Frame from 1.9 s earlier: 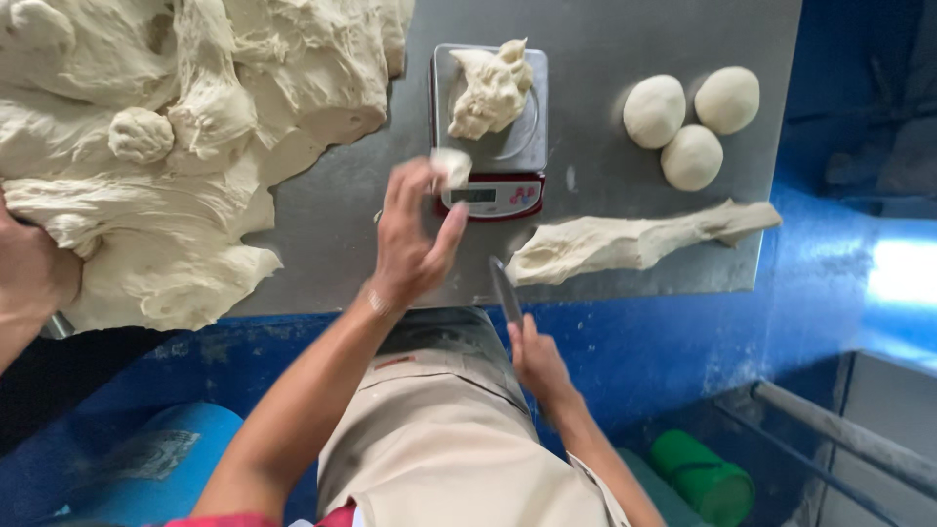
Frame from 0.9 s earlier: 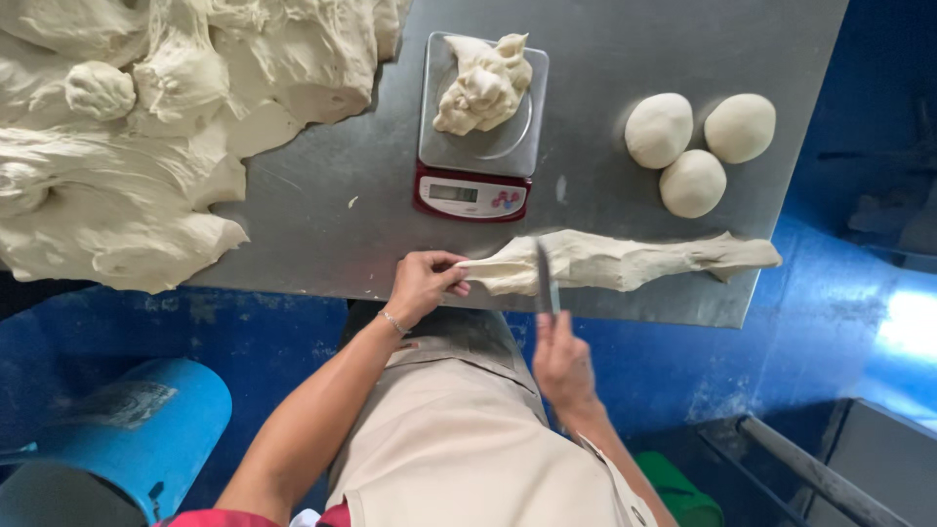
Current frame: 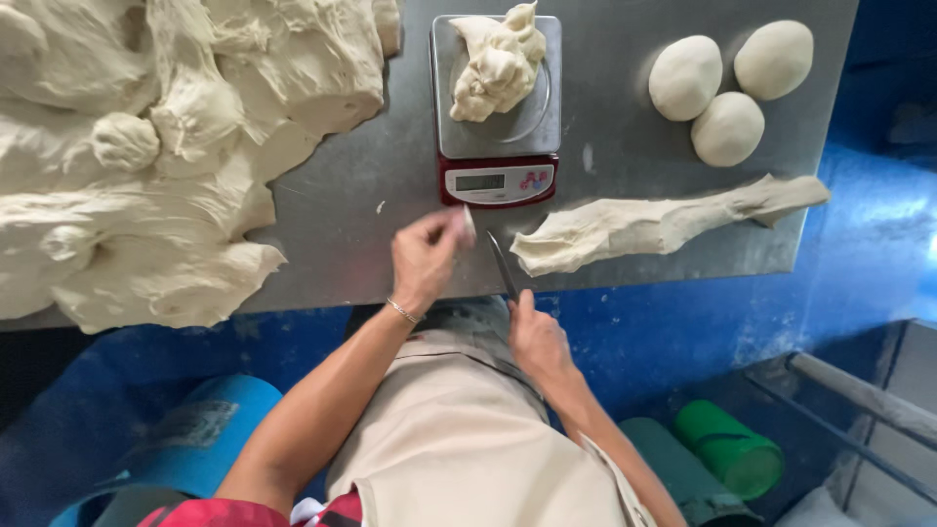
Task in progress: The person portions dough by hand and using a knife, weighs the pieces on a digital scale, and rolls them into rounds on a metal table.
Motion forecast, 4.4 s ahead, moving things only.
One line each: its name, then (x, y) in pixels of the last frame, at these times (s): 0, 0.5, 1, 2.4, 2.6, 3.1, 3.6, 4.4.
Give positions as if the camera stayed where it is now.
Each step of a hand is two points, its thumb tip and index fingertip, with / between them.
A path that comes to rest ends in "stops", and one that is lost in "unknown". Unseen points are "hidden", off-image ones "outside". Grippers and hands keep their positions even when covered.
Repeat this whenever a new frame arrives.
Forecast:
kitchen knife: (507, 278) (576, 288) (574, 293) (593, 284) (568, 294) (605, 243) (628, 186) (617, 186)
lumpy dough portion: (496, 66) (496, 66) (496, 66) (496, 66) (496, 66) (496, 66) (502, 67) outside
left hand: (465, 220)/(463, 206) (518, 199)/(517, 173) (493, 253)/(496, 245) (505, 284)/(499, 265) (532, 308)/(520, 299) (555, 267)/(561, 256) (520, 83)/(516, 34) outside
right hand: (511, 306)/(522, 304) (564, 310)/(566, 313) (571, 317)/(574, 324) (561, 299)/(559, 301) (550, 288)/(540, 290) (578, 264)/(579, 250) (577, 218)/(586, 210) (579, 210)/(582, 203)

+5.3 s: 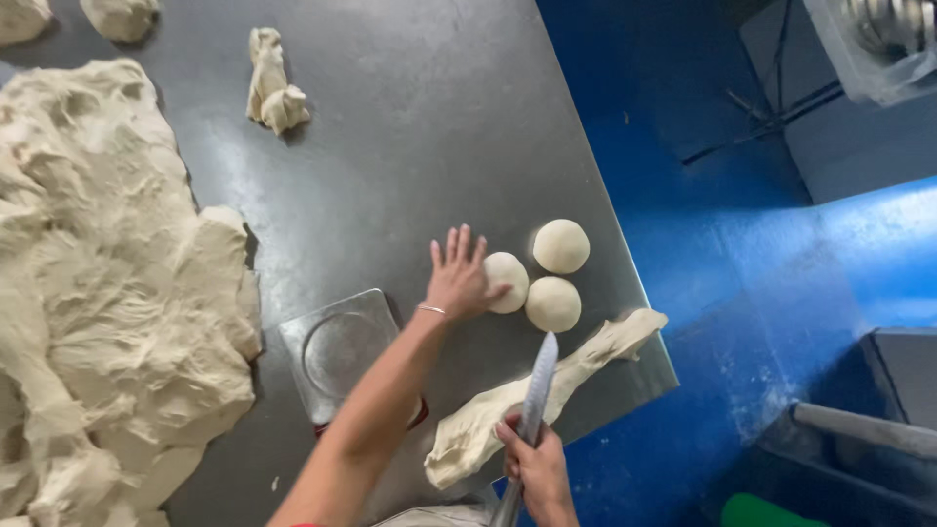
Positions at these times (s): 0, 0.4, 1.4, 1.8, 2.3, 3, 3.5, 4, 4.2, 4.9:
kitchen knife: (533, 405) (618, 366) (636, 347) (624, 341) (656, 337) (572, 360) (570, 398) (532, 461) (527, 464) (487, 430)
long dough strip: (550, 388) (550, 388) (550, 388) (550, 388) (550, 388) (550, 388) (557, 385) (558, 387) (562, 386) (543, 410)
round dough ball: (504, 283) (495, 210) (358, 60) (358, 60) (358, 60) (358, 60) hidden hidden hidden hidden
round dough ball: (561, 246) (561, 246) (293, 95) (191, 117) (191, 117) (191, 117) (191, 117) hidden hidden hidden
round dough ball: (553, 305) (553, 305) (553, 305) (553, 305) (519, 258) (167, 91) hidden hidden hidden hidden
left hand: (506, 289)/(478, 237) (492, 211)/(462, 164) (289, 98)/(251, 82) (442, 221)/(414, 179) (514, 273)/(511, 224) (551, 459)/(556, 407) (467, 463)/(472, 443) (490, 484)/(467, 437) (468, 472)/(474, 433) (446, 479)/(454, 452)
right hand: (503, 431)/(509, 427) (577, 390)/(583, 387) (590, 355)/(597, 352) (562, 363)/(569, 360) (592, 353)/(600, 351) (540, 396)/(544, 392) (563, 415)/(550, 427) (538, 481)/(536, 482) (524, 488)/(526, 493) (493, 466)/(503, 444)

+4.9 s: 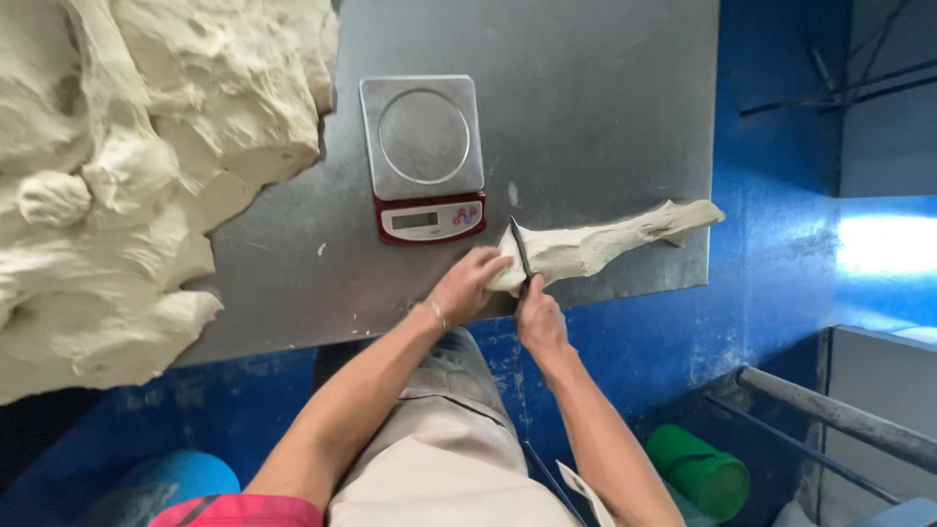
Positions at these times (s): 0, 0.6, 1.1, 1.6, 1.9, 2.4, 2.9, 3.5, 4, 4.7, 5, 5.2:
kitchen knife: (524, 263) (556, 339) (610, 294) (556, 289) (510, 277) (557, 300) (558, 281) (513, 309) (585, 286) (521, 303) (581, 287) (586, 286)
long dough strip: (603, 243) (640, 247) (646, 245) (618, 246) (615, 248) (620, 242) (609, 243) (617, 244) (617, 239) (620, 239) (626, 237) (617, 239)
pointed dough portion: (507, 263) (458, 133) (442, 127) stops
left hand: (490, 282)/(510, 256) (459, 191)/(458, 129) (527, 261)/(530, 249) (498, 275)/(494, 266) (509, 273)/(503, 259) (490, 201)/(474, 161) (489, 282)/(491, 269) (478, 192)/(452, 128) (507, 274)/(513, 266) (470, 178)/(462, 143) (536, 271)/(527, 258) (512, 272)/(512, 264)
right hand: (523, 295)/(535, 280) (560, 364)/(563, 364) (612, 312)/(608, 313) (553, 313)/(558, 313) (514, 308)/(521, 297) (560, 323)/(562, 325) (562, 305)/(565, 306) (519, 335)/(525, 331) (579, 309)/(582, 310) (531, 332)/(537, 331) (579, 311)/(580, 316) (582, 307)/(583, 313)

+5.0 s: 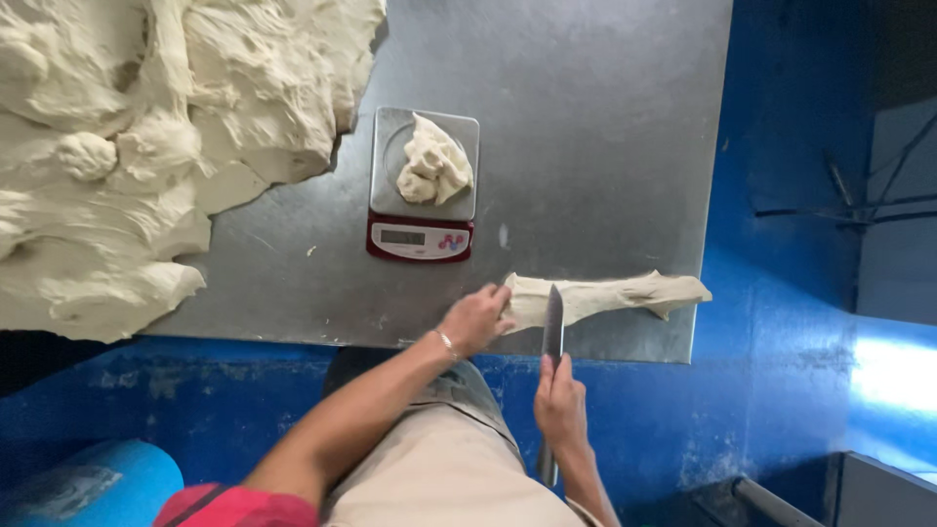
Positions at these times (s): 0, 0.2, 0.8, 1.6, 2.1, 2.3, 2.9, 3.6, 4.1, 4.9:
kitchen knife: (553, 340) (558, 339) (492, 342) (518, 353) (530, 355) (532, 365) (545, 355) (556, 357) (555, 355) (577, 354)
left hand: (510, 315)/(503, 301) (488, 313)/(490, 306) (463, 312)/(468, 308) (466, 260)/(462, 212) (473, 319)/(476, 313) (449, 343)/(450, 344) (456, 187)/(443, 143) (406, 161)/(360, 80) (470, 169)/(459, 135) unknown
right hand: (547, 363)/(549, 369) (550, 359)/(552, 366) (492, 371)/(499, 374) (512, 377)/(517, 381) (525, 378)/(529, 386) (527, 388)/(531, 395) (540, 383)/(542, 390) (549, 379)/(550, 387) (550, 377)/(550, 386) (573, 385)/(575, 384)

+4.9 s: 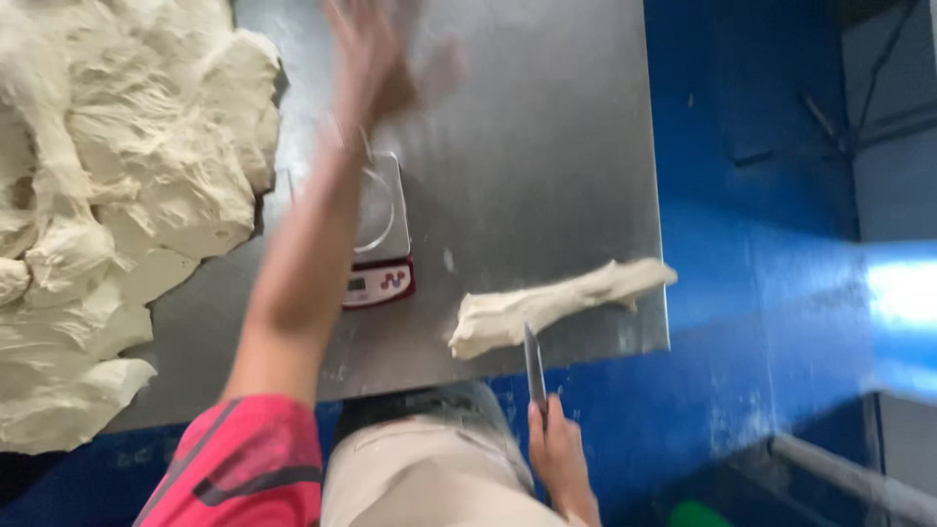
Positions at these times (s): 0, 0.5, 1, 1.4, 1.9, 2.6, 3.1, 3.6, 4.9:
kitchen knife: (536, 378) (548, 362) (514, 347) (512, 387) (554, 391) (468, 358) (443, 360) (510, 368) (452, 393)
long dough strip: (561, 300) (576, 310) (564, 309) (574, 312) (574, 312) (504, 318) (524, 317) (529, 323) (518, 316)
folded dough portion: hidden hidden (491, 334) (456, 307) (361, 235) stops
right hand: (535, 411)/(540, 409) (546, 390)/(554, 385) (516, 380)/(526, 373) (518, 425)/(529, 409) (549, 416)/(554, 422) (470, 391)/(479, 395) (449, 390)/(461, 382) (502, 387)/(505, 394) (460, 424)/(469, 424)

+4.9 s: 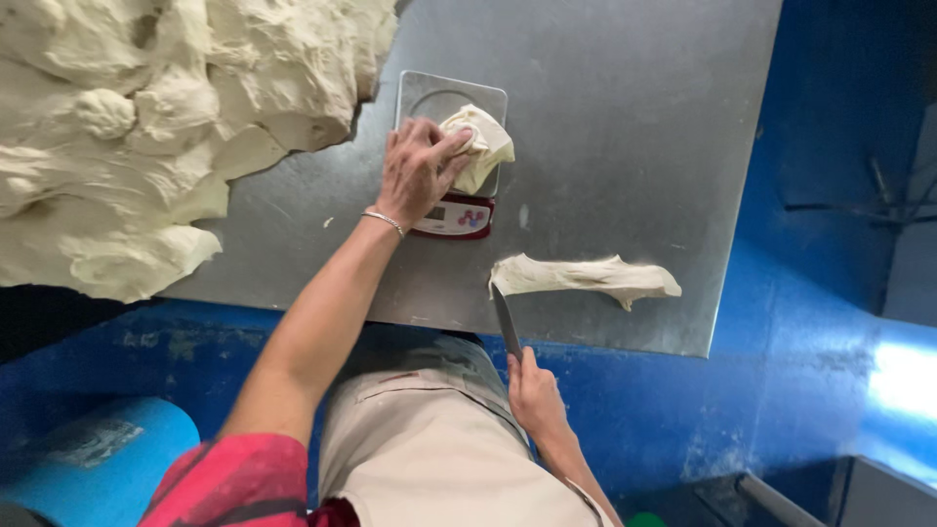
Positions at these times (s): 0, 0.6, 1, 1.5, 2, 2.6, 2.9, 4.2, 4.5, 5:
kitchen knife: (508, 329) (533, 318) (497, 242) (469, 231) (585, 301) (554, 309) (542, 297) (575, 320) (556, 310) (556, 297)
folded dough portion: (476, 146) (476, 146) (461, 144) (452, 139) (466, 145) stops
left hand: (467, 154)/(462, 121) (372, 168)/(370, 178) (438, 184)/(430, 175) (370, 170)/(365, 172) (524, 276)/(531, 262) (482, 286)/(483, 273) (435, 220)/(435, 215) (492, 315)/(512, 295) (507, 300)/(518, 290) (485, 223)/(484, 194)
right hand: (512, 360)/(517, 362) (531, 345)/(538, 348) (504, 275)/(513, 274) (485, 264)/(498, 264) (577, 323)/(580, 334) (552, 332)/(558, 344) (542, 322)/(548, 332) (566, 342)/(568, 356) (551, 334)/(554, 344) (552, 321)/(554, 330)

